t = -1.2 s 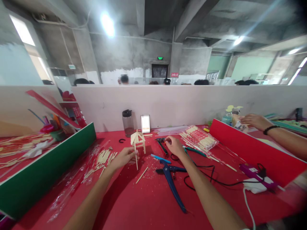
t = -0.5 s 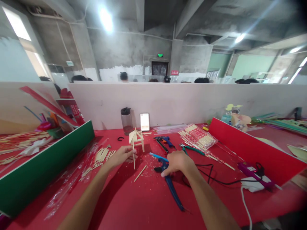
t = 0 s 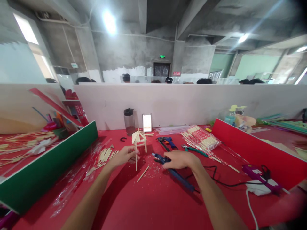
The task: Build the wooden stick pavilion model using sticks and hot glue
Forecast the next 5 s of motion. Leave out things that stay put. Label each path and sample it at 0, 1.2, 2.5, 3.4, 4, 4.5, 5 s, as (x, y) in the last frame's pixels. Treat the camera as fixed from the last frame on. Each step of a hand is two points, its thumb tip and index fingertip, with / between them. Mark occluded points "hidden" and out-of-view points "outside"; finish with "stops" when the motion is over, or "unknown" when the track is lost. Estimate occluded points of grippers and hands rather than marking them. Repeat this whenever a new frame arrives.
dark blue cutter pliers: (173, 169) (155, 152) stops
left hand: (140, 152)/(137, 155) (141, 155)/(143, 157) (140, 155)/(142, 158) (140, 156)/(144, 158) (141, 156)/(145, 157) (139, 157)/(142, 161) (139, 157)/(143, 159)
right hand: (164, 168)/(167, 164) (158, 156)/(153, 148) (158, 155)/(153, 148) stops

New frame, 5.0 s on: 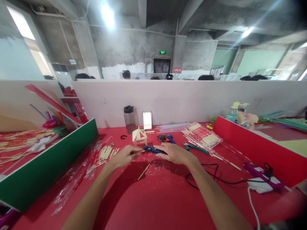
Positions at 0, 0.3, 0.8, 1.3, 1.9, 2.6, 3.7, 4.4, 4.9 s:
long wooden stick: (140, 151) (139, 151) (139, 150) (139, 151) (139, 151) (139, 151) (140, 150) (138, 152) (134, 148)
left hand: (139, 154)/(143, 157) (138, 153)/(141, 156) (138, 153)/(141, 157) (137, 154)/(143, 156) (138, 153)/(143, 155) (137, 154)/(141, 157) (137, 154)/(140, 157) (140, 153)/(142, 156) (137, 147)/(138, 151)
right hand: (158, 155)/(154, 148) (154, 154)/(155, 149) (154, 152)/(157, 154) (154, 152)/(156, 156) (154, 152)/(157, 157) (154, 152)/(157, 156) (153, 152)/(157, 155) (152, 151)/(157, 159) (153, 156)/(159, 159)

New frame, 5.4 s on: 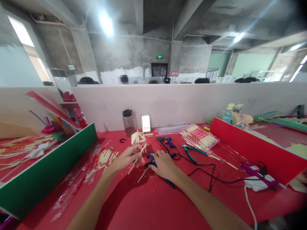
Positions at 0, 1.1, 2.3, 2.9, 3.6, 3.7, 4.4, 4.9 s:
long wooden stick: (137, 159) (135, 152) (142, 155) (141, 156) (140, 159) (140, 159) (137, 156) (136, 155)
left hand: (144, 154)/(142, 154) (139, 146)/(138, 142) (146, 152)/(145, 155) (145, 153)/(143, 156) (143, 155)/(141, 158) (143, 155)/(142, 157) (140, 151)/(139, 153) (141, 153)/(137, 154)
right hand: (150, 165)/(153, 159) (170, 137)/(174, 147) (140, 142)/(141, 143) (143, 140)/(140, 140) (142, 140)/(142, 141) (142, 137)/(142, 138) (142, 140)/(138, 134) (142, 140)/(138, 134)

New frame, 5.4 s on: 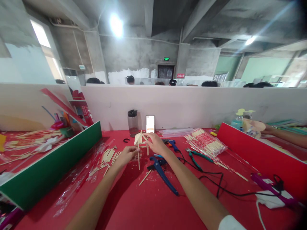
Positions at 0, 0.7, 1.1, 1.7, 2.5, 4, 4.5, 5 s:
light blue pen: (159, 156) (159, 156) (159, 156) (159, 156) (159, 156) (157, 147) (157, 147) (159, 138)
left hand: (143, 150)/(141, 153) (142, 146)/(135, 136) (142, 147)/(137, 137) stops
right hand: (146, 141)/(141, 134) (146, 141)/(142, 134) (146, 141)/(142, 134) (149, 140)/(145, 134) (163, 153)/(162, 152) (155, 145)/(157, 147) (156, 146)/(157, 146) (158, 140)/(152, 140)

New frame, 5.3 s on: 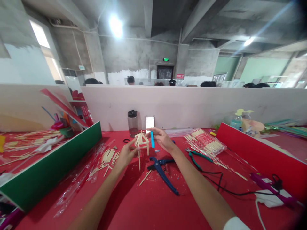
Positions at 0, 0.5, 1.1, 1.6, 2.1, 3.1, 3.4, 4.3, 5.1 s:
light blue pen: (153, 139) (152, 138) (148, 143) (147, 144) (148, 143) (148, 142) (148, 142) (149, 141) (157, 151)
right hand: (152, 135)/(147, 131) (146, 139)/(144, 138) (143, 145)/(142, 144) (143, 145)/(142, 145) (142, 145)/(142, 145) (143, 144)/(142, 143) (143, 144)/(142, 144) (144, 141)/(143, 141) (157, 153)/(152, 151)

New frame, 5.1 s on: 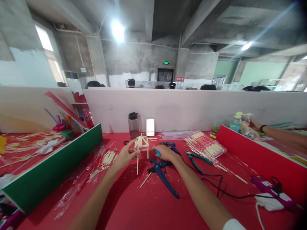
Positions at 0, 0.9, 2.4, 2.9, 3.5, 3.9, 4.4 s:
long wooden stick: (138, 160) (140, 158) (149, 159) (148, 162) (148, 164) (148, 163) (146, 161)
light blue pen: (158, 153) (157, 141) (164, 149) (160, 153) (159, 150) (159, 149) (157, 156)
left hand: (141, 151)/(138, 139) (142, 151)/(141, 146) (150, 151)/(148, 149) (151, 154)/(148, 156) (152, 157)/(151, 152) (152, 158)/(150, 156) (150, 155)/(149, 150)
right hand: (157, 156)/(153, 153) (148, 145)/(149, 141) (159, 148)/(159, 149) (161, 155)/(157, 153) (157, 151)/(155, 156) (158, 149)/(157, 150) (155, 187)/(160, 163)

